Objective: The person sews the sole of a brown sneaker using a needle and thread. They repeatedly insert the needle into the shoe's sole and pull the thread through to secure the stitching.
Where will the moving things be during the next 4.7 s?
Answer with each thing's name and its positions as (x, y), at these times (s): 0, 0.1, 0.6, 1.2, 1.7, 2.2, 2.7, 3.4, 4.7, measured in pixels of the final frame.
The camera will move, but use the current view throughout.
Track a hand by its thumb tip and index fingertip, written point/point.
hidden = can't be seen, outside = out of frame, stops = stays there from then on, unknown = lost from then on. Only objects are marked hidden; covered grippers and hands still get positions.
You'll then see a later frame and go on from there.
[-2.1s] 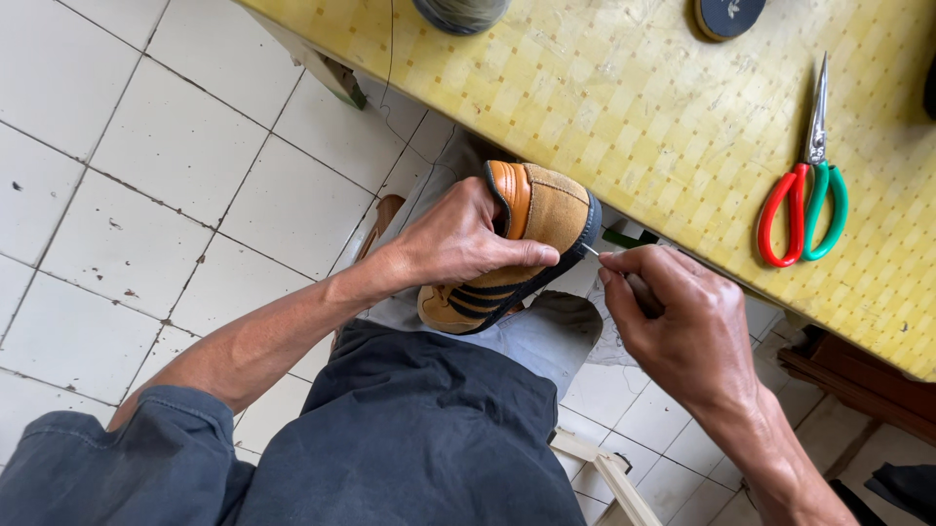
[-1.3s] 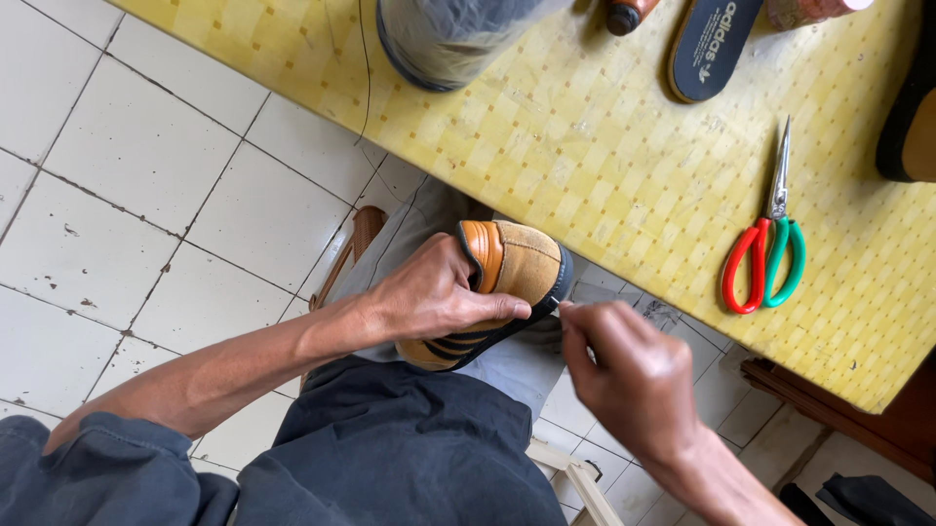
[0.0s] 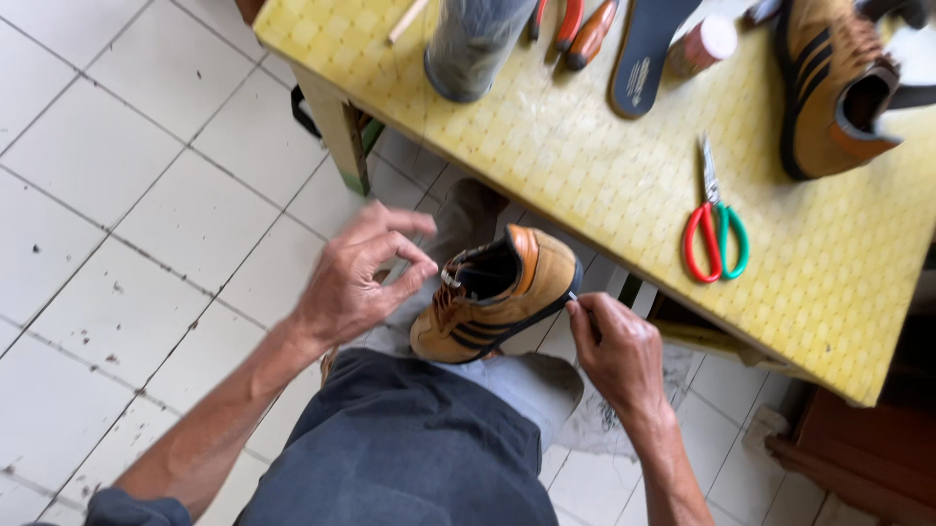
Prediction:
brown sneaker with black stripes: (497, 297) (496, 298) (500, 283) (503, 287) (510, 281) (506, 283) (513, 273) (521, 266) (519, 276)
stitching awl needle: (586, 311) (581, 310) (585, 279) (580, 274) (578, 273) (593, 282) (584, 283) (578, 278) (608, 336)
thin dark sewing thread: (461, 267) (471, 267) (435, 229) (400, 192) (411, 186) (442, 220) (472, 254) hidden (576, 294)
left hand: (430, 266)/(423, 268) (433, 257)/(432, 267) (514, 242)/(514, 242) (531, 257)/(527, 261) (529, 260)/(539, 256) (519, 256)/(522, 257) (459, 207)/(452, 234) (560, 237)/(528, 251) (539, 237)/(499, 252)
right hand: (571, 304)/(576, 309) (567, 302)/(573, 308) (572, 272)/(578, 277) (569, 285)/(582, 278) (569, 279)/(581, 274) (566, 277)/(588, 267) (562, 285)/(571, 287) (582, 275)/(561, 280) (596, 317)/(599, 317)

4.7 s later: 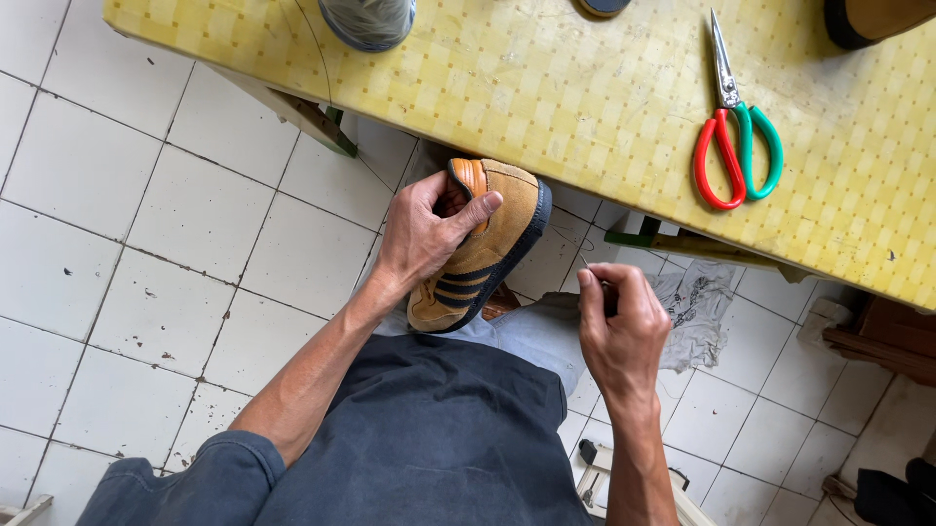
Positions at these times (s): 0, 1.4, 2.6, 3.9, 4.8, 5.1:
brown sneaker with black stripes: (486, 245) (482, 248) (462, 296) (413, 312) (423, 318) (419, 323)
stitching awl needle: (604, 292) (657, 388) (607, 270) (489, 258) (498, 272) (506, 285)
thin dark sewing thread: (563, 248) (590, 301) (548, 281) (386, 167) (429, 132) (401, 156)
left hand: (501, 196)/(461, 220) (492, 202)/(451, 238) (444, 252)/(428, 305) (378, 170)/(382, 186) (405, 163)/(420, 189) (397, 182)/(401, 191)
right hand: (587, 273)/(591, 272) (692, 371)/(679, 374) (562, 261)/(573, 256) (455, 244)/(465, 249) (464, 250)/(477, 268) (462, 270)/(475, 275)

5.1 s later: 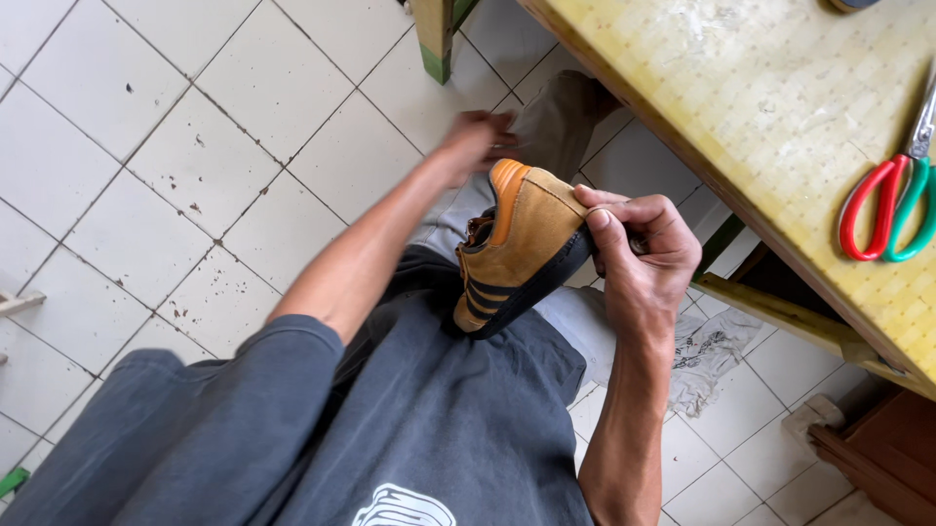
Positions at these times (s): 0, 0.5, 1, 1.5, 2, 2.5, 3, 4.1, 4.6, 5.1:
brown sneaker with black stripes: (522, 247) (539, 252) (633, 184) (621, 175) (619, 173) (620, 174) (626, 174) (620, 166) (618, 164) (597, 189)
stitching awl needle: (632, 240) (653, 251) (771, 278) (783, 324) (717, 238) (716, 235) (735, 227) (713, 208) (715, 213) (698, 213)
thin dark sewing thread: (538, 87) (474, 117) (479, 66) stops
left hand: (514, 111)/(506, 125) (527, 206)/(528, 216) (678, 179)/(639, 188) (676, 163)/(661, 171) (682, 168)/(674, 161) (674, 171)/(668, 163) (672, 168)/(663, 172) (648, 179)/(594, 166) (651, 170)/(655, 152) (623, 186)/(554, 202)
right hand: (592, 208)/(601, 219) (625, 218)/(629, 228) (740, 237)/(747, 240) (766, 311)/(771, 287) (694, 236)/(702, 193) (695, 234)/(697, 194) (714, 228)/(709, 201) (709, 190)/(706, 200) (690, 200)/(688, 202) (688, 208)/(701, 210)

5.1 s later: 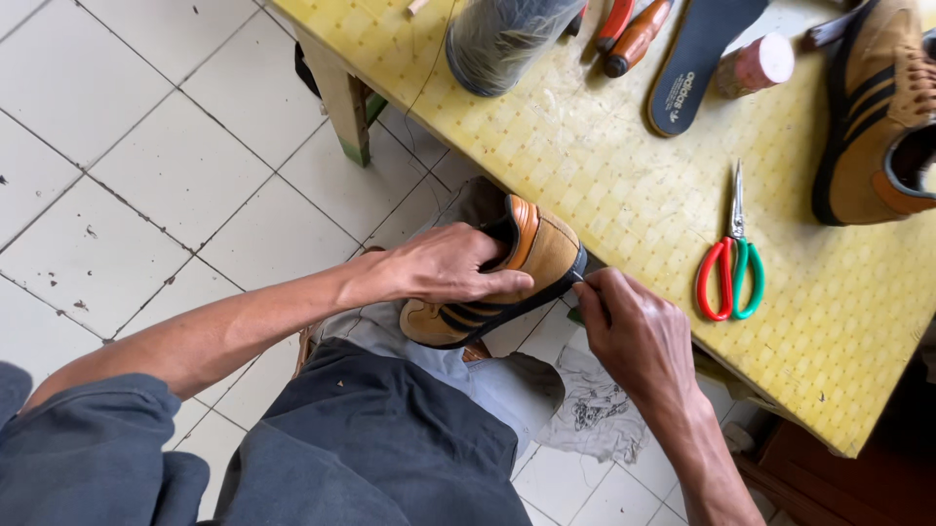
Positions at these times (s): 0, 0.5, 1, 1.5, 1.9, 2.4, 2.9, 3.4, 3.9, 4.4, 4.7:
brown sneaker with black stripes: (505, 278) (489, 289) (477, 261) (509, 285) (538, 326) (542, 286) (546, 291) (552, 292) stops
stitching awl needle: (589, 291) (580, 316) (563, 275) (606, 315) (642, 376) (613, 308) stops
thin dark sewing thread: (417, 102) (459, 248) (405, 209) (479, 241) (493, 275) (487, 269) (507, 278) (443, 178) (439, 188) (429, 179) (430, 177)
left hand: (525, 276)/(470, 289) (432, 249)/(431, 252) (386, 184)/(384, 196) (472, 230)/(476, 245) (490, 255)/(487, 267) (470, 234)/(478, 239) (507, 276)/(512, 270) (531, 290)/(550, 289) (538, 294)/(568, 279) (543, 295)/(576, 272) (540, 294)/(559, 289)
right hand: (581, 287)/(592, 288) (563, 309)/(573, 308) (537, 276)/(551, 263) (589, 312)/(599, 302) (632, 383)/(640, 377) (608, 314)/(615, 314) (605, 316)/(613, 311) (607, 318)/(616, 311) (615, 322)/(621, 316) stops

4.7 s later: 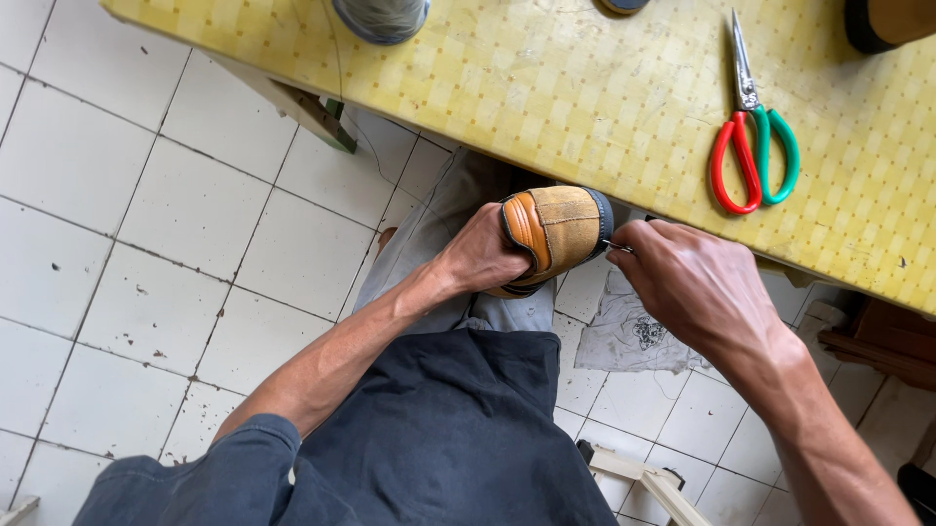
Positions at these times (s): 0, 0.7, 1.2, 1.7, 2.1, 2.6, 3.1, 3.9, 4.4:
brown sneaker with black stripes: (551, 238) (550, 237) (544, 231) (551, 238) (551, 232) (545, 232) (550, 228) (532, 232) (534, 237)
stitching awl needle: (619, 247) (627, 248) (619, 250) (617, 246) (616, 253) (674, 274) (652, 275) (645, 290) (575, 273)
thin dark sewing thread: (377, 158) (397, 171) (479, 220) (509, 237) (605, 234) (636, 245) (622, 241) (604, 241) (574, 253)
left hand: (531, 246)/(550, 235) (531, 246)/(543, 231) (465, 201)/(461, 229) (516, 242)/(505, 244) (559, 250)/(538, 251) (564, 237)/(531, 215) (478, 139)/(490, 189) (426, 208)/(406, 177) (534, 235)/(522, 218)
right hand: (614, 258)/(629, 249) (609, 249)/(622, 230) (598, 249)/(612, 258) (621, 244)/(604, 256) (622, 248)/(597, 254) (686, 261)/(663, 270) (656, 251)/(635, 255) (633, 273)/(640, 270) (577, 268)/(578, 264)

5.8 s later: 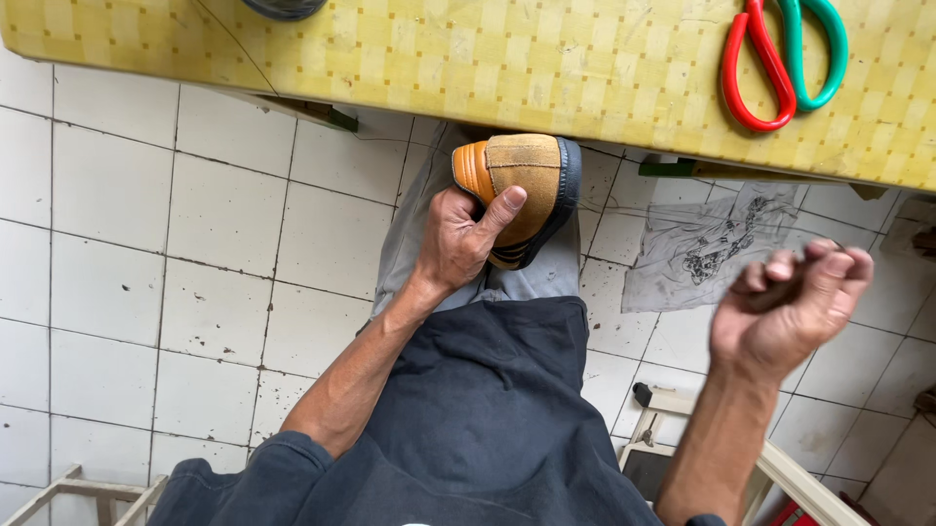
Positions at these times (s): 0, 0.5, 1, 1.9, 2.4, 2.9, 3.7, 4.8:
brown sneaker with black stripes: (519, 197) (516, 197) (507, 236) (468, 273) (452, 292) (455, 281) (478, 282) (525, 179)
stitching awl needle: (775, 292) (635, 312) (627, 289) (568, 229) (549, 258) (546, 253) (579, 261) (631, 176)
thin dark sewing thread: (658, 222) (601, 258) (585, 269) (394, 271) (359, 132) (436, 128) (265, 228) (319, 142)
left hand: (518, 196)/(490, 230) (510, 209)/(507, 213) (493, 230)/(492, 242) (376, 247)/(378, 267) (391, 140)/(387, 174) (441, 133)/(444, 161) (375, 247)/(383, 229) (558, 213)/(548, 180)
right hand: (840, 255)/(844, 260) (623, 307)/(628, 301) (630, 274)/(594, 281) (522, 227)/(531, 221) (506, 253)/(521, 254) (504, 237)/(523, 246) (541, 249)/(551, 245) (588, 162)/(601, 158)

